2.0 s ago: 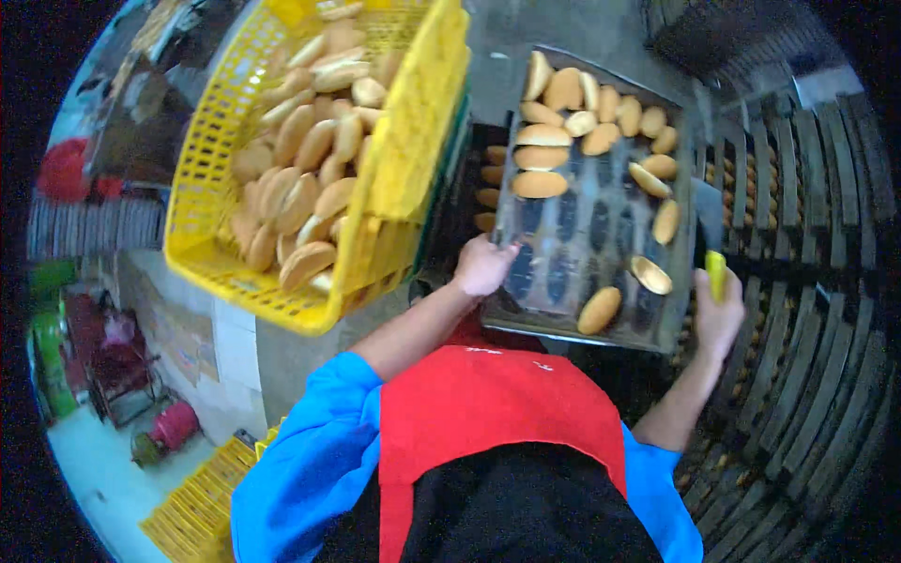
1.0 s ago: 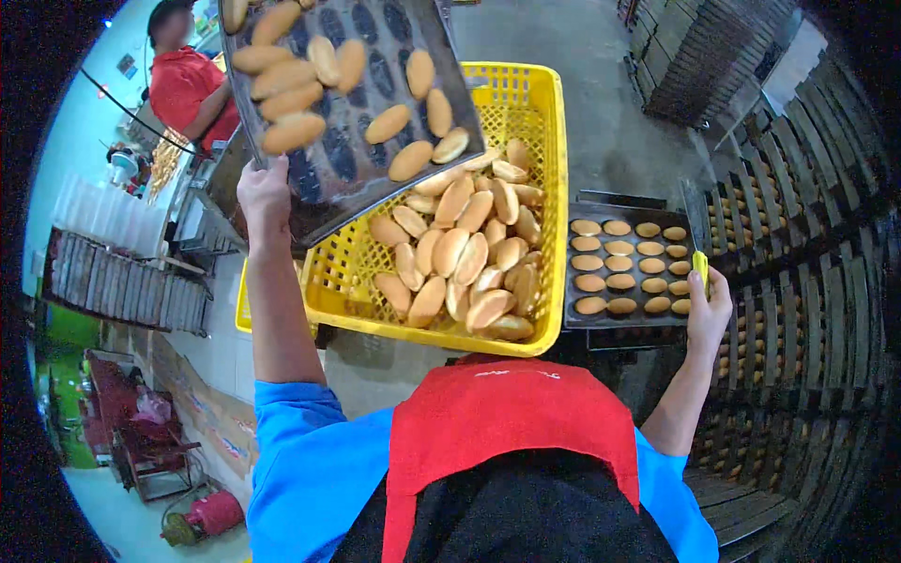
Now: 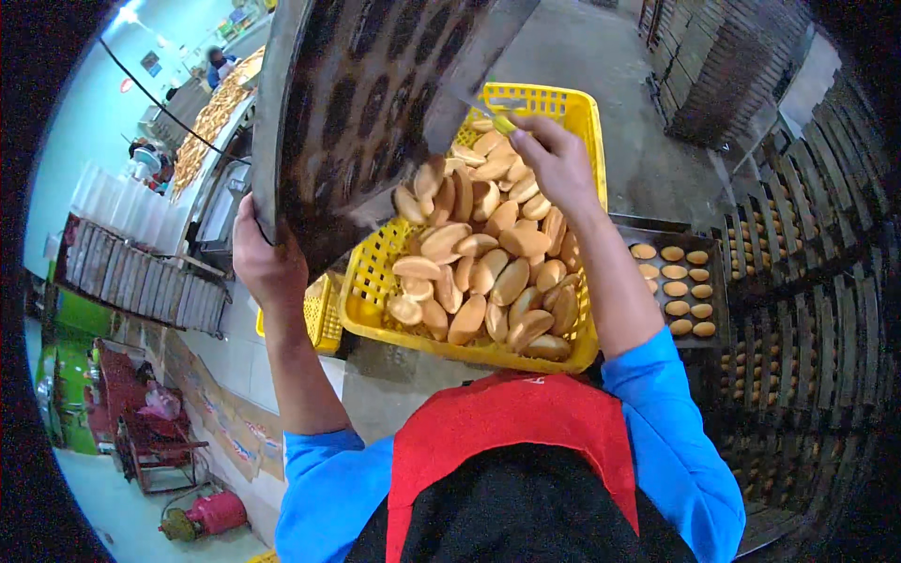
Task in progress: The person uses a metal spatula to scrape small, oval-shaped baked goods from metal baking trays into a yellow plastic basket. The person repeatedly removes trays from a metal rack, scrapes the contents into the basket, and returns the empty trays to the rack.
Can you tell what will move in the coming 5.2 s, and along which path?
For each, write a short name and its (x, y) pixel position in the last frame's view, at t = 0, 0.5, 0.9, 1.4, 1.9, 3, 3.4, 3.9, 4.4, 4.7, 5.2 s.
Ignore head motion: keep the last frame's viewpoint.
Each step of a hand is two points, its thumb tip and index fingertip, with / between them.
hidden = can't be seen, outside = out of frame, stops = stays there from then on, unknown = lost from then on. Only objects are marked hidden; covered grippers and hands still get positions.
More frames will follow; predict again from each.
metal spatula with yellow handle: (493, 115) (493, 99) (625, 139) (829, 266) hidden hidden hidden hidden hidden hidden hidden
metal baking tray with oval marks: (377, 99) (386, 77) (438, 70) (693, 146) (807, 354) outside outside outside outside outside outside
left hand: (280, 213)/(253, 192) (260, 222)/(224, 183) (260, 193)/(241, 156) (545, 182)/(535, 150) (734, 339)/(730, 333) unknown
right hand: (506, 129)/(508, 116) (522, 133)/(522, 115) (621, 178)/(633, 166) (808, 282)/(816, 275) unknown

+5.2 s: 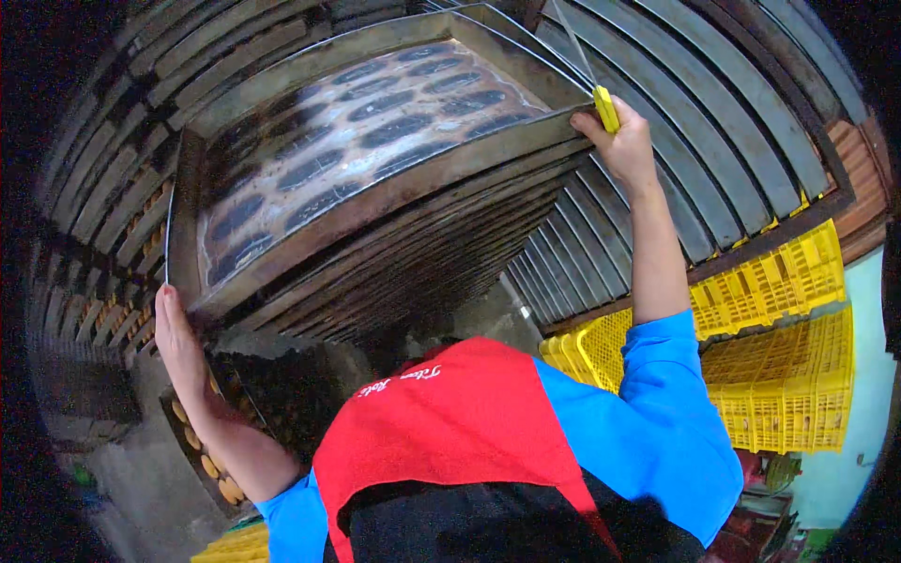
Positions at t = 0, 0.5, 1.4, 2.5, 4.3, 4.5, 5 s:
metal spatula with yellow handle: (595, 84) (599, 86) (542, 20) (404, 115) (257, 113) (230, 97) (146, 385)
metal baking tray with oval marks: (359, 155) (358, 146) (362, 145) (295, 186) (270, 178) (270, 178) hidden
left hand: (165, 290)/(169, 279) (253, 273)/(222, 271) (119, 244)/(130, 231) (170, 250)/(178, 237) (167, 243)/(179, 232) (285, 406)/(283, 396) (313, 485)/(316, 485)
right hand: (569, 119)/(586, 108) (570, 130)/(587, 114) (550, 52)/(556, 44) (446, 98)/(424, 77) (260, 102)/(264, 90) (226, 83)/(238, 61) (135, 365)/(135, 361)

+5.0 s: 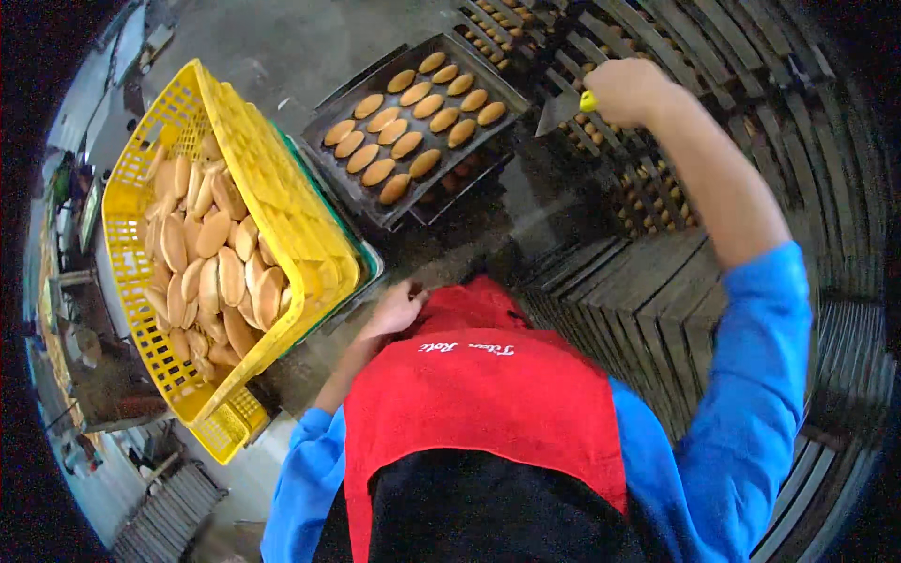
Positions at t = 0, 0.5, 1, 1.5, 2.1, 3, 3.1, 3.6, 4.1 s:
metal spatula with yellow handle: (574, 106) (519, 94) (527, 114) (521, 118) (493, 109) (500, 90) (491, 106) (437, 108) (418, 152)
left hand: (428, 294)/(420, 288) (404, 274)/(386, 266) (427, 253)/(400, 229) (425, 258)/(399, 231) (385, 250)/(371, 255) (388, 252)/(376, 258) (389, 253)/(376, 258) (388, 245)/(375, 252) (394, 244)/(389, 249)
right hand: (612, 106)/(606, 97) (532, 106)/(532, 108) (547, 118)/(538, 109) (540, 128)/(533, 117) (509, 124)/(506, 113) (523, 77)/(508, 81) (516, 93)/(501, 98) (456, 111)/(447, 110) (432, 160)/(425, 150)

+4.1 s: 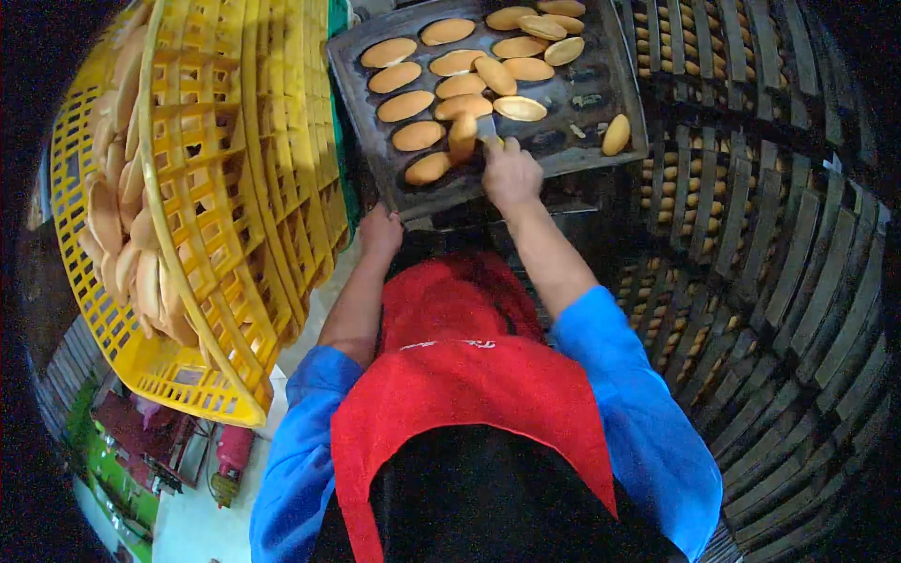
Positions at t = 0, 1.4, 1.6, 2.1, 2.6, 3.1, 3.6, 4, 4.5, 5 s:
metal spatula with yellow handle: (489, 135) (485, 175) (474, 133) (450, 133) (464, 128) (503, 137) (548, 131) (760, 129) (773, 191) (256, 181)
metal baking tray with oval marks: (486, 101) (484, 91) (484, 89) (484, 88) (486, 88) (487, 93) (491, 92) (544, 35) hidden hidden
left hand: (396, 212)/(388, 211) (408, 209)/(400, 212) (404, 210)/(396, 211) (407, 212)/(399, 213) (407, 213)/(400, 212) (407, 173)/(388, 177) (404, 195)/(399, 177) (437, 195)/(404, 141) (77, 424)/(73, 409) unknown
right hand: (497, 157)/(498, 139) (501, 203)/(501, 185) (477, 163)/(478, 142) (457, 166)/(455, 146) (467, 149)/(470, 130) (505, 155)/(508, 146) (567, 150)/(569, 143) (760, 159)/(771, 146) (751, 262)/(789, 227) (301, 251)/(303, 170)

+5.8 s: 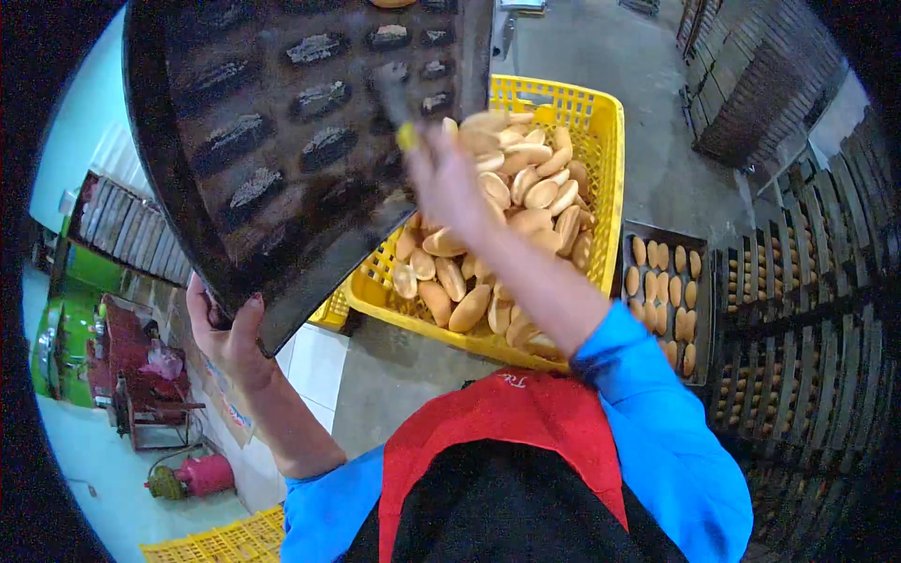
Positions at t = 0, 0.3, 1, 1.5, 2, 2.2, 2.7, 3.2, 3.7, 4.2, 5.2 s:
metal spatula with yellow handle: (400, 118) (386, 54) (409, 113) (462, 126) (501, 97) (678, 94) hidden hidden hidden hidden hidden
metal baking tray with oval marks: (303, 141) (279, 136) (266, 157) (254, 130) (296, 81) (357, 87) (760, 356) hidden hidden outside outside
left hand: (254, 302)/(212, 261) (243, 320)/(199, 279) (233, 343)/(180, 304) (207, 315)/(159, 294) (197, 279)/(169, 251) (229, 283)/(214, 243) (508, 248)/(531, 220) unknown
right hand: (413, 141)/(418, 124) (393, 87)/(405, 73) (417, 137)/(426, 137) (470, 149)/(464, 141) (513, 121)/(521, 110) (653, 125)/(675, 122) unknown

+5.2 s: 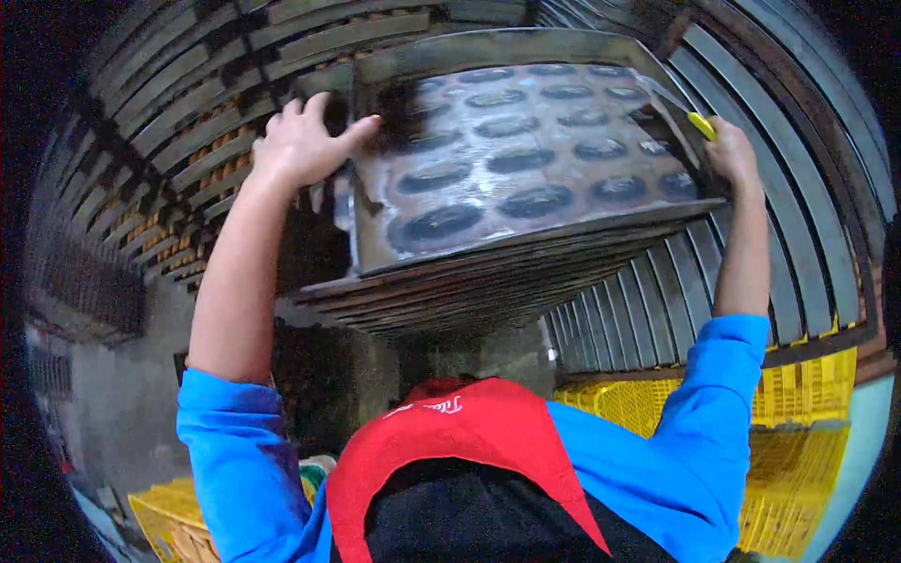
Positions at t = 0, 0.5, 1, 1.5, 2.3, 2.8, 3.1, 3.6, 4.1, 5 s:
metal spatula with yellow handle: (686, 113) (682, 126) (579, 109) (503, 90) (460, 120) (507, 142) (506, 138) (480, 142) (467, 126) (604, 70)
metal baking tray with oval marks: (521, 152) (531, 152) (511, 153) (498, 151) (470, 149) (467, 150) (466, 153) (460, 153) (459, 148) (480, 144)
left hand: (376, 129)/(319, 97) (349, 142)/(324, 98) (356, 141)/(330, 112) (366, 142)/(342, 118) (374, 147)/(354, 118) (372, 148)/(354, 120) (370, 147)/(353, 119) stops
right hand: (718, 143)/(719, 131) (710, 148)/(709, 131) (605, 115)/(600, 107) (526, 81)/(526, 78) (496, 111)/(502, 109) (557, 135)/(546, 123) (554, 127)/(544, 116) (528, 126)/(515, 118) (502, 130)/(512, 133) (621, 79)/(622, 68)

